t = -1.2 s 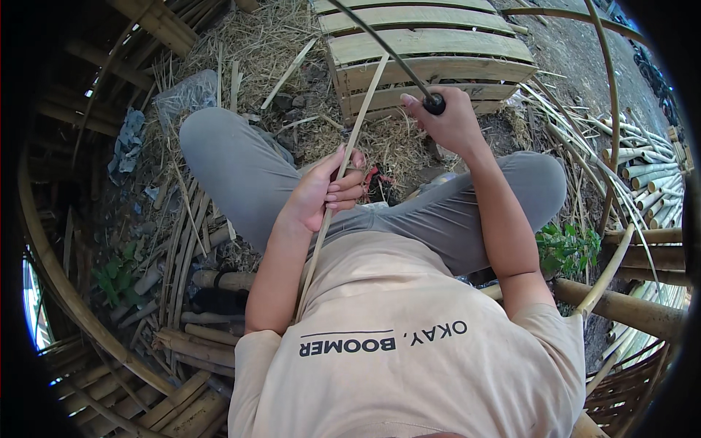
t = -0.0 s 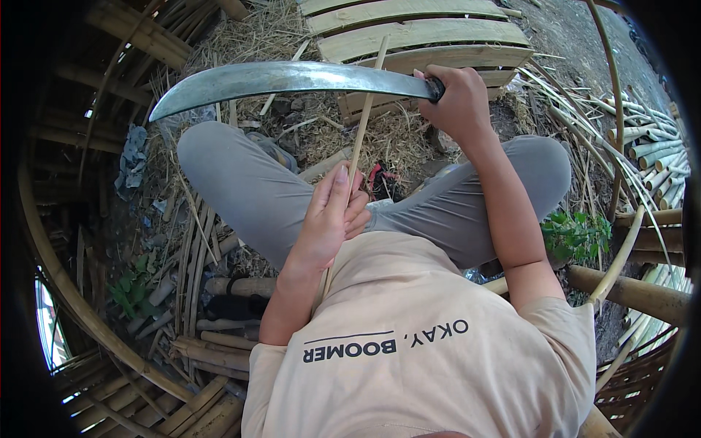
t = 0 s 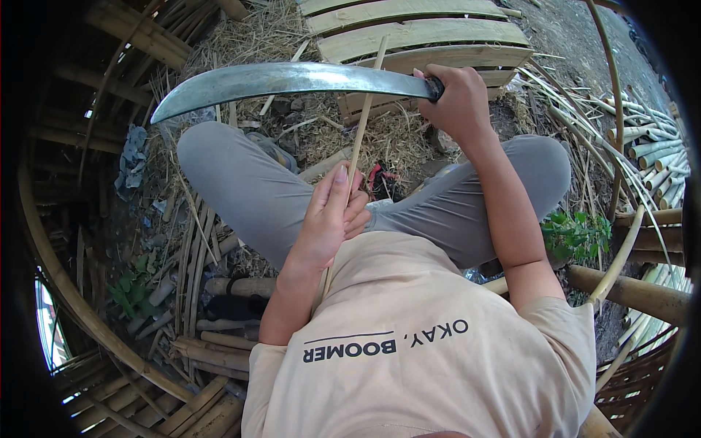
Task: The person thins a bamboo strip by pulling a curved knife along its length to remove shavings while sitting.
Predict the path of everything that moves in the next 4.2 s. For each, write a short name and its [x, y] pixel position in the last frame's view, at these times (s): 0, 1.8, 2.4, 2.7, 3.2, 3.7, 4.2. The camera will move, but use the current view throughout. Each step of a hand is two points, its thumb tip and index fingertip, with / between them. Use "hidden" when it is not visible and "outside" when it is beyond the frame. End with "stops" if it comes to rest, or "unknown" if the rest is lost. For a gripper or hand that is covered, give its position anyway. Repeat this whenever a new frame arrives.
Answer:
curved knife with black handle: [307, 77] [298, 101] [304, 93] [309, 81] [476, 7] [323, 59] [302, 106]
thin bamboo strip: [353, 170] hidden [355, 174] [352, 174] [343, 182] stops
right hand: [420, 94]/[425, 82] [412, 110]/[417, 93] [416, 100]/[419, 83] [418, 93]/[422, 77] [475, 48]/[485, 57] [402, 96]/[419, 97] [400, 118]/[400, 105]

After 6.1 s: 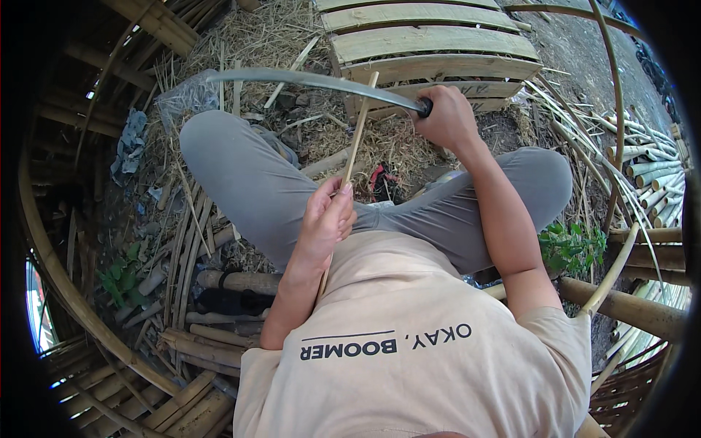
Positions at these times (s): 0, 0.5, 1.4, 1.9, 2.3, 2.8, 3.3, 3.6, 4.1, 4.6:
curved knife with black handle: [325, 81] [364, 49] [377, 75] [345, 92] [313, 100] [336, 61] [347, 50] [319, 90] [304, 118] [380, 40]
thin bamboo strip: [345, 186] [343, 192] [342, 193] [344, 190] [357, 183] [351, 186] [344, 186] [353, 183] [359, 181] [361, 181]
left hand: [350, 185]/[356, 197] [338, 181]/[354, 191] [351, 186]/[351, 188] [344, 181]/[354, 191] [352, 183]/[365, 197] [351, 189]/[364, 202] [341, 176]/[358, 190] [348, 170]/[365, 187] [362, 179]/[372, 194] [364, 180]/[373, 194]
right hand: [417, 115]/[418, 103] [421, 100]/[438, 101] [449, 112]/[454, 103] [417, 117]/[434, 112] [416, 125]/[419, 112] [428, 102]/[428, 90] [417, 99]/[435, 103] [395, 123]/[415, 123] [408, 131]/[407, 118] [437, 90]/[452, 97]

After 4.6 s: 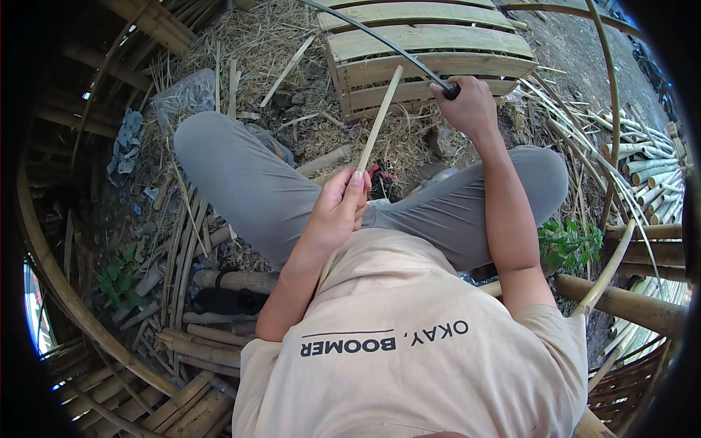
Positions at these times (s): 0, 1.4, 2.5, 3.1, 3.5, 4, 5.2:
curved knife with black handle: [378, 36] [372, 41] [298, 136] [360, 47] [291, 139] [305, 103] [289, 142]
thin bamboo strip: [359, 175] [352, 182] [349, 174] [344, 175] [346, 173] [340, 179] [344, 175]
left hand: [362, 174]/[370, 189] [358, 174]/[362, 184] [357, 165]/[365, 170] [353, 164]/[359, 170] [352, 160]/[363, 168] [340, 164]/[353, 176] [342, 163]/[357, 173]
right hand: [435, 86]/[450, 93] [432, 90]/[444, 91] [391, 131]/[390, 123] [412, 99]/[427, 104] [383, 146]/[386, 137] [399, 112]/[406, 107] [386, 135]/[385, 125]

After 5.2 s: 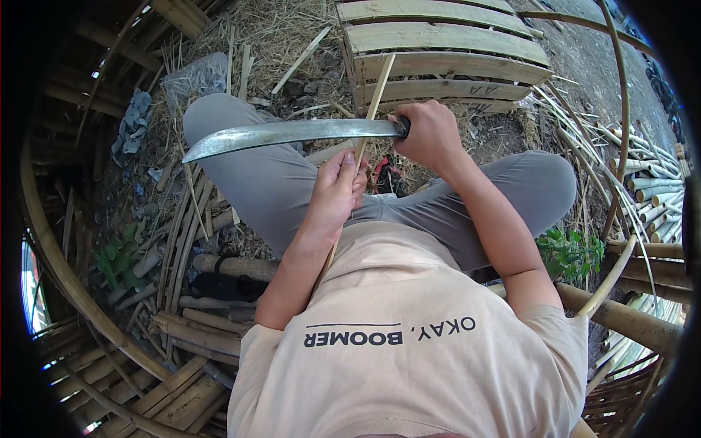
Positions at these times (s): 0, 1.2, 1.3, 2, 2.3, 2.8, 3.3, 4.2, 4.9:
curved knife with black handle: [301, 130] [336, 52] [312, 92] [312, 98] [407, 26] [304, 99] [305, 121] [345, 46] [374, 31]
thin bamboo strip: [355, 166] [355, 165] [356, 163] [356, 154] [370, 161] [361, 161] [361, 155] [350, 168] [356, 167]
left hand: [354, 154]/[368, 165] [349, 146]/[366, 161] [351, 144]/[369, 159] [348, 150]/[366, 162] [359, 154]/[376, 171] [352, 143]/[371, 160] [355, 148]/[371, 161] [339, 155]/[358, 169] [350, 166]/[363, 179]
right hand: [398, 130]/[399, 121] [408, 108]/[424, 112] [401, 121]/[414, 119] [411, 113]/[413, 105] [449, 80]/[461, 87] [402, 126]/[407, 120] [405, 121]/[407, 111] [424, 101]/[436, 103] [439, 85]/[447, 84]

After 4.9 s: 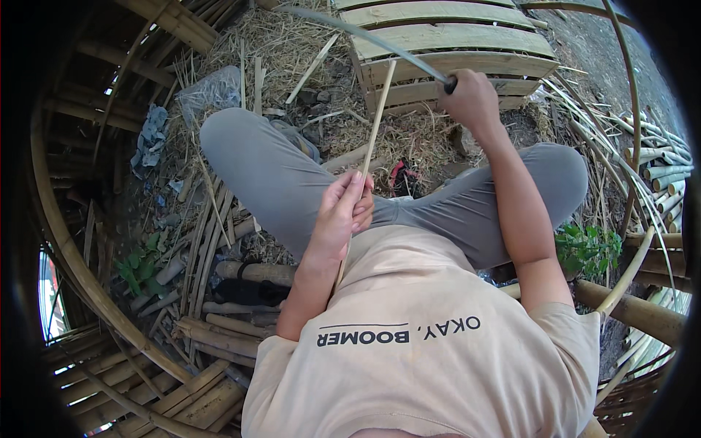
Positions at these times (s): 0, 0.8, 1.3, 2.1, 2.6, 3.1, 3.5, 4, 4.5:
curved knife with black handle: [372, 38] [325, 98] [313, 136] [381, 37] [317, 123] [317, 125] [319, 121] [394, 39] [320, 117]
thin bamboo strip: [365, 173] [341, 178] [368, 169] [379, 172] [368, 173] [371, 169] [370, 167] [379, 169] [366, 178]
left hand: [359, 173]/[372, 184] [343, 145]/[354, 155] [364, 149]/[379, 161] [375, 161]/[388, 170] [366, 154]/[377, 161] [368, 154]/[381, 163] [367, 154]/[380, 163] [373, 164]/[386, 172] [367, 160]/[379, 166]
right hand: [442, 85]/[450, 84] [403, 128]/[424, 120] [412, 134]/[415, 126] [444, 88]/[452, 84] [407, 137]/[411, 128] [413, 129]/[412, 119] [413, 126]/[410, 109] [442, 86]/[452, 83] [395, 139]/[408, 133]

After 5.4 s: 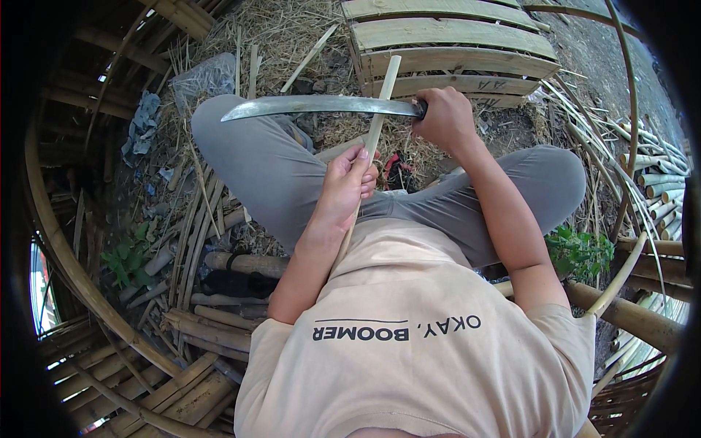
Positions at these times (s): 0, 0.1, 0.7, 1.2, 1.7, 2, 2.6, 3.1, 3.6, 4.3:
curved knife with black handle: [331, 104] [338, 91] [371, 47] [366, 75] [384, 67] [369, 79] [374, 77] [365, 90] [364, 90] [349, 59]
thin bamboo strip: [366, 165] [364, 164] [363, 175] [360, 175] [327, 175] [355, 175] [378, 184] [376, 186] [366, 180] [350, 168]
left hand: [368, 152]/[379, 156] [365, 151]/[376, 156] [368, 157]/[380, 162] [367, 156]/[377, 158] [326, 145]/[339, 144] [357, 152]/[369, 154] [391, 166]/[398, 171] [386, 167]/[394, 172] [373, 159]/[382, 162] [357, 150]/[367, 150]
right hand: [421, 118]/[421, 104] [425, 113]/[426, 98] [424, 107]/[440, 112] [417, 132]/[431, 129] [431, 120]/[452, 118] [418, 125]/[439, 124] [413, 129]/[430, 132] [417, 133]/[429, 130] [414, 124]/[430, 117] [407, 103]/[432, 106]

